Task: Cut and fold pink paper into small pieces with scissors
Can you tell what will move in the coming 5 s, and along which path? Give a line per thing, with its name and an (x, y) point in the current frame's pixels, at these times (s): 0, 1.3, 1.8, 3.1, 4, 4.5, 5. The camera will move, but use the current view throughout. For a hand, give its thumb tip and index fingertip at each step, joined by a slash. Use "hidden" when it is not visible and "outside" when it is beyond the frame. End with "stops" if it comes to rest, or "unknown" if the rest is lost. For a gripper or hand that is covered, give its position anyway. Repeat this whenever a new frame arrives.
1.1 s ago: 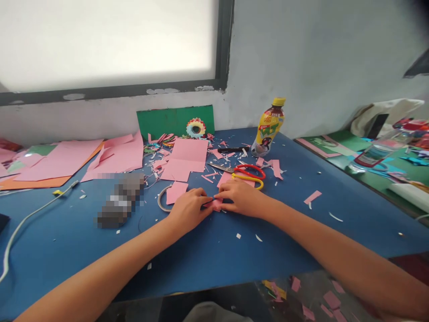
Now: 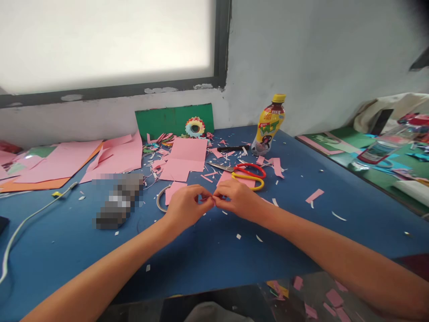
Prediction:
small folded pink paper piece: (214, 199) (214, 193) (214, 197) (214, 193) (217, 214) stops
left hand: (210, 199)/(209, 202) (199, 185)/(200, 184) (212, 200)/(215, 203) (211, 199)/(215, 190) (208, 212)/(214, 212) (208, 209)/(212, 211) (208, 214)/(213, 214)
right hand: (213, 199)/(217, 203) (222, 190)/(223, 196) (218, 195)/(219, 201) (211, 199)/(217, 203) (221, 209)/(221, 207) (217, 207)/(213, 206) (224, 213)/(217, 212)

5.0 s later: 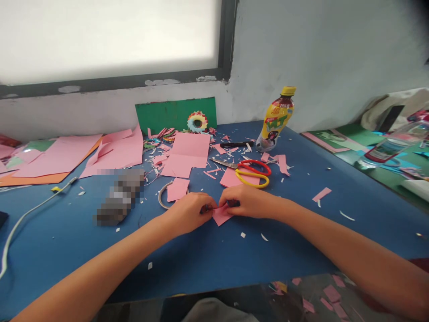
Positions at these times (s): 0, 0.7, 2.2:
small folded pink paper piece: (221, 214) (221, 200) (221, 195)
left hand: (212, 212)/(217, 212) (222, 199)/(219, 202) (220, 195)/(218, 198)
right hand: (228, 211)/(220, 210) (225, 200)/(221, 201) (222, 195)/(220, 194)

